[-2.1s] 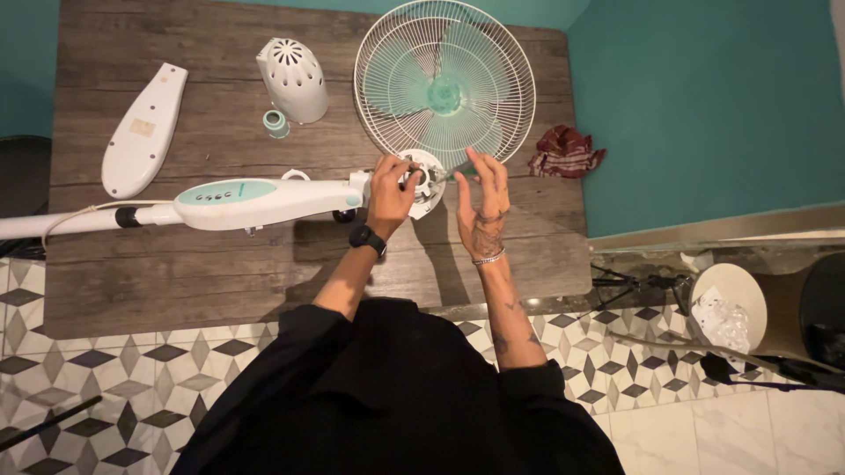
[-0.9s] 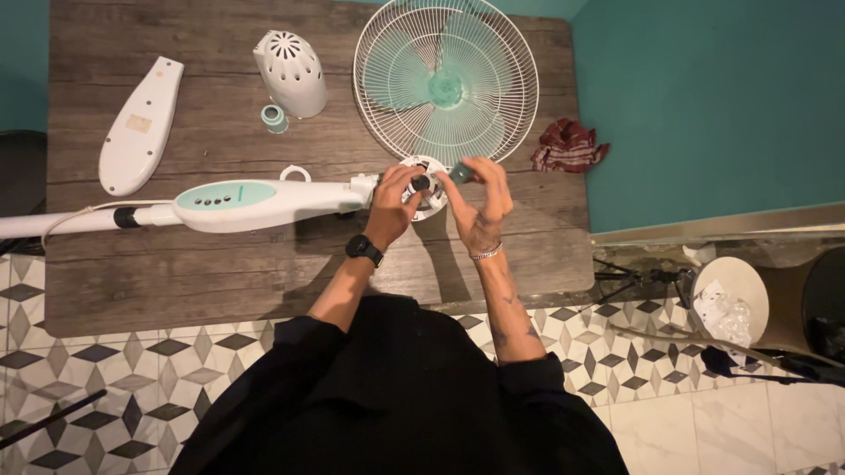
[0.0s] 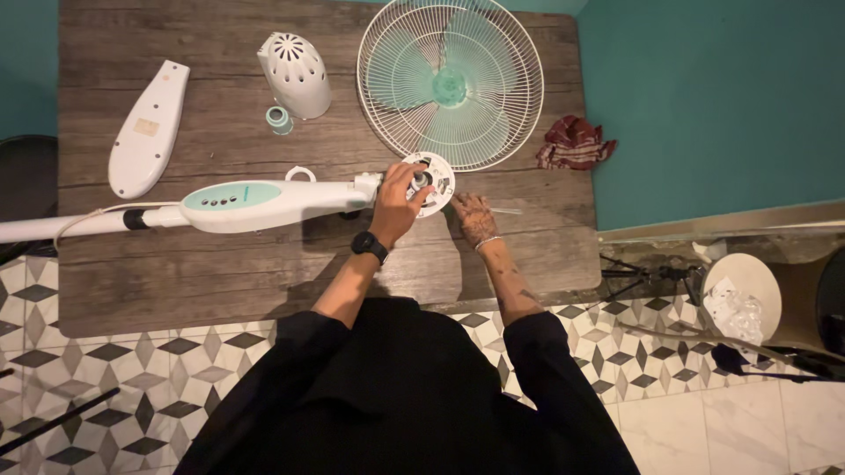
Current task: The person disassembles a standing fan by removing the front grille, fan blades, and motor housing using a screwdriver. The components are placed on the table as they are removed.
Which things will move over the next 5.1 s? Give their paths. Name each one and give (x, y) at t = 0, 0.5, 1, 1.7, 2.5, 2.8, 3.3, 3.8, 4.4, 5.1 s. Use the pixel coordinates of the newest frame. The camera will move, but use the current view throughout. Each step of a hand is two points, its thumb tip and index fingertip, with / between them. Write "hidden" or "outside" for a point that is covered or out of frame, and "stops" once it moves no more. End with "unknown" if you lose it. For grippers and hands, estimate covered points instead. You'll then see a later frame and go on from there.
round white motor cover plate: (426, 183) (426, 184) (427, 179) (423, 171) (365, 138) (257, 142) (185, 120) (206, 129) (219, 122) (219, 122)
metal fan motor: hidden hidden hidden (441, 193) (419, 177) (409, 180) (399, 172) (396, 175) (400, 178) (399, 194)
left hand: (432, 188)/(424, 168) (430, 189)/(423, 167) (427, 195)/(422, 159) (423, 186)/(418, 149) (367, 157)/(340, 118) (259, 151)/(226, 125) (176, 123)/(149, 97) (192, 120)/(179, 96) (324, 168)/(306, 132) (380, 217)/(374, 201)
right hand: (462, 212)/(450, 195) (429, 215)/(452, 176) (430, 194)/(438, 167) (425, 203)/(441, 165) (417, 202)/(435, 154) (409, 207)/(421, 153) (399, 199)/(406, 145) (399, 202)/(405, 148) (401, 206)/(409, 154) (406, 220)/(412, 174)

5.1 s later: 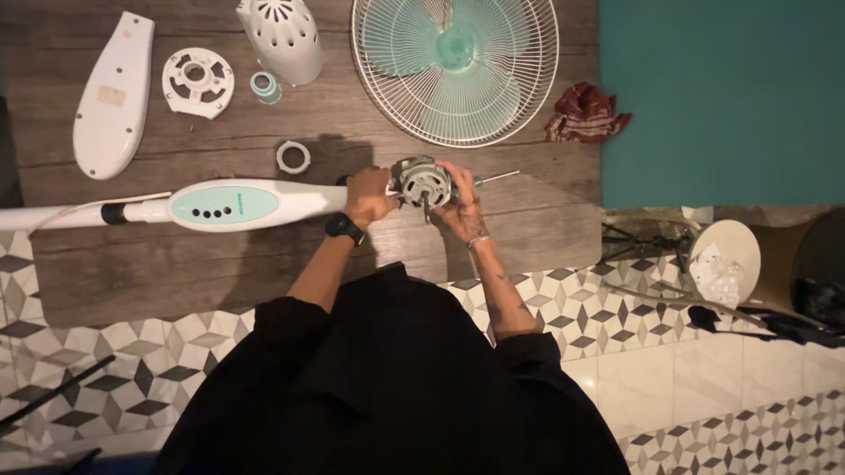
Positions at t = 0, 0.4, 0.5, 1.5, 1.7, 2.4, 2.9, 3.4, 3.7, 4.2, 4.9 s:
green-handled screwdriver: (485, 181) (485, 181) (485, 181) (485, 181) (485, 181) (485, 181) (495, 183) (570, 191) (570, 214) (473, 193) (434, 155)
metal fan motor: (424, 183) (432, 197) (431, 196) (443, 199) (445, 201) (461, 215) (470, 213) (469, 207) (469, 198) (448, 189) (414, 175)
white fan stand with mint control panel: (224, 206) (245, 218) (241, 218) (247, 226) (251, 223) (267, 229) (271, 235) (271, 235) (265, 228) (237, 220) (238, 225)
left hand: (397, 202)/(390, 183) (400, 213)/(404, 192) (400, 213)/(405, 193) (432, 217)/(410, 201) (435, 222)/(410, 193) (463, 246)/(460, 189) (469, 244)/(469, 188) (470, 240)/(458, 186) (472, 227)/(457, 176) (434, 233)/(434, 166) (392, 240)/(394, 183)
right hand: (430, 210)/(439, 163) (465, 208)/(459, 192) (459, 212)/(459, 190) (438, 227)/(454, 186) (442, 228)/(463, 183) (459, 241)/(482, 200) (470, 208)/(466, 184) (581, 198)/(593, 186) (563, 209)/(581, 194) (429, 204)/(458, 173) (405, 189)/(428, 149)

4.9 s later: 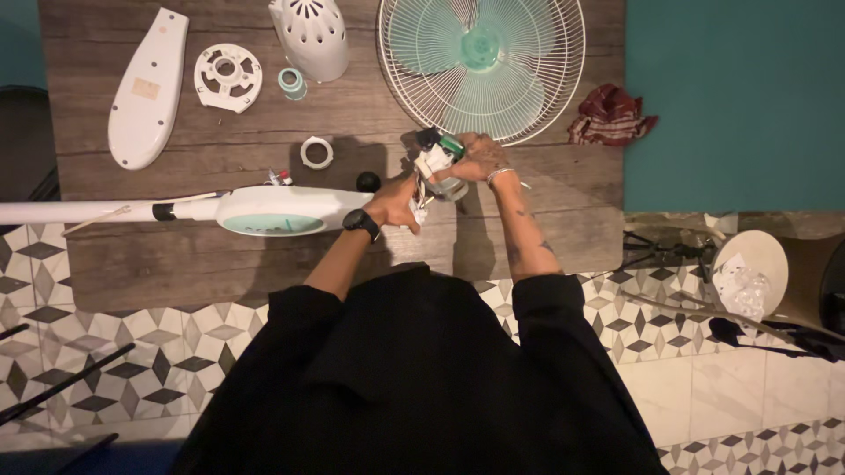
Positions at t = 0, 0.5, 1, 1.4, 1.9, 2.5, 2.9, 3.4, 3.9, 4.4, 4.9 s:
green-handled screwdriver: (462, 150) (457, 147) (479, 139) (481, 157) (441, 190) (470, 194) (471, 183) (472, 176) (481, 183) (487, 201) (493, 205)
metal fan motor: (441, 169) (441, 168) (442, 165) (441, 166) (442, 163) (446, 161) (443, 168) (442, 160) (454, 165) (459, 184) (465, 186)
white fan stand with mint control panel: (268, 211) (275, 204) (275, 204) (275, 204) (275, 204) (275, 204) (275, 204) (277, 205) (291, 209) (300, 227) (322, 222)
left hand: (416, 233)/(420, 177) (417, 180)/(426, 151) (414, 158)/(415, 158) (415, 151)/(417, 153) (417, 149)/(417, 153) (417, 156)/(419, 149) (421, 152)/(417, 149) (371, 225)/(376, 193) (384, 207)/(397, 182) (390, 230)/(398, 205) (452, 173)/(448, 148)
right hand: (433, 183)/(456, 144) (433, 177)/(446, 149) (461, 141)/(470, 130) (491, 162)/(504, 149) (437, 208)/(455, 195) (464, 195)/(474, 183) (432, 197)/(475, 165) (441, 191)/(472, 162) (455, 191)/(475, 175) (461, 211)/(475, 194) (468, 214)/(482, 195)

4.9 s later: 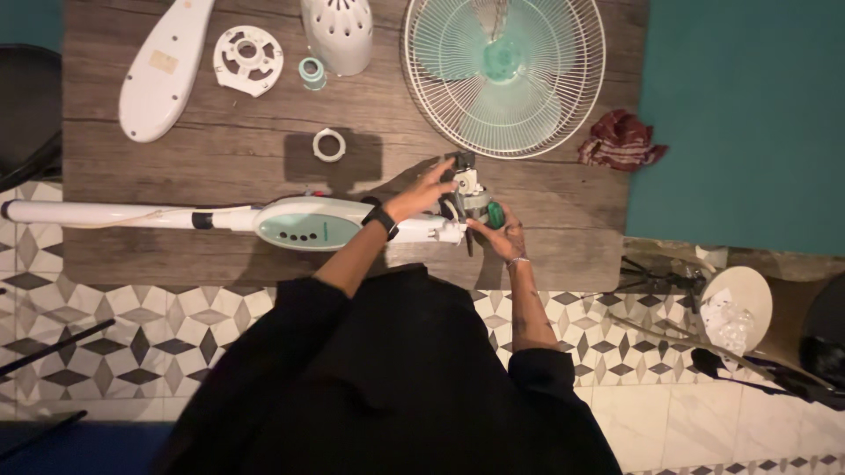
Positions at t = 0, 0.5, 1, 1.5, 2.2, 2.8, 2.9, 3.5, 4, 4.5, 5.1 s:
green-handled screwdriver: (496, 218) (503, 215) (518, 216) (530, 196) (457, 235) (450, 229) (449, 230) (447, 232) (459, 233) (442, 231) (422, 213)
metal fan motor: (470, 195) (475, 194) (479, 197) (485, 201) (484, 203) (488, 203) (487, 203) (488, 206) (486, 207) (486, 202) (465, 204)
left hand: (460, 182)/(457, 155) (473, 175)/(483, 169) (478, 178)/(486, 176) (480, 178)/(491, 172) (480, 179)/(491, 173) (480, 178)/(490, 174) (482, 180)/(494, 174) (482, 180)/(493, 176) (483, 183)/(494, 177) (481, 178)/(492, 176) (415, 225)/(439, 195)
right hand: (470, 223)/(486, 206) (474, 223)/(487, 214) (490, 225)/(501, 203) (524, 197)/(540, 188) (465, 242)/(453, 227) (448, 249)/(451, 219) (443, 241)/(447, 217) (446, 240)/(448, 224) (445, 239)/(460, 224) (444, 241)/(442, 219) (426, 224)/(424, 202)

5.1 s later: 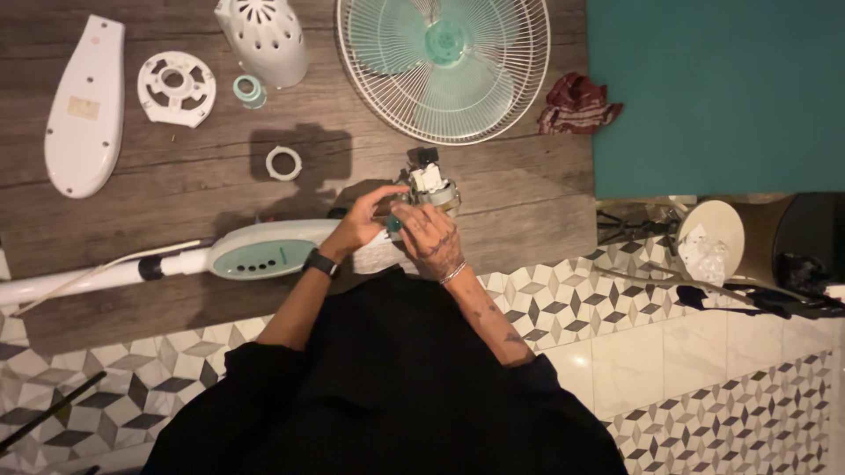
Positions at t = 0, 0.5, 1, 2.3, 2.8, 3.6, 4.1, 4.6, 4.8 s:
green-handled screwdriver: (395, 215) (488, 197) (478, 226) (471, 178) (485, 178) (478, 171) (476, 169) (474, 170) (468, 171)
white fan stand with mint control panel: (264, 252) (268, 253) (275, 256) (285, 251) (281, 253) (296, 248) stops
left hand: (391, 225)/(409, 190) (421, 254)/(402, 205) (427, 245)/(422, 221) (423, 223)/(419, 198) (416, 219)/(414, 207) (427, 207)/(427, 194) stops
right hand: (401, 225)/(394, 205) (514, 197)/(528, 189) (510, 229)/(519, 230) (496, 169)/(509, 153) (508, 168)/(517, 151) (509, 161)/(515, 149) (507, 160)/(509, 150) (507, 159)/(509, 148) (499, 160)/(501, 152)

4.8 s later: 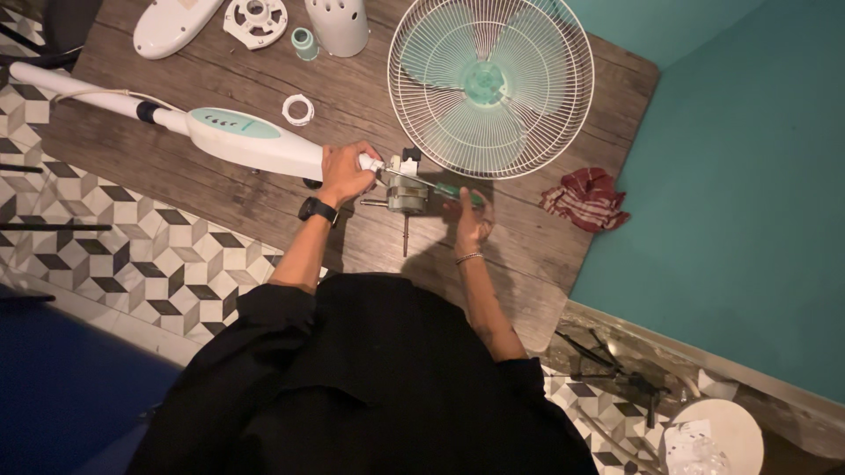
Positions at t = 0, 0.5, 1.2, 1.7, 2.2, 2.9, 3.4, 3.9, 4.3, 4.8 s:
right hand: (465, 189)/(475, 188) (469, 198)/(469, 193) (470, 185)/(467, 179) (474, 184)/(474, 180) (477, 183)/(478, 176) (473, 183)/(476, 173) (474, 179)/(477, 175) (473, 182)/(478, 171) (470, 177)/(470, 173) (475, 178)/(482, 170)

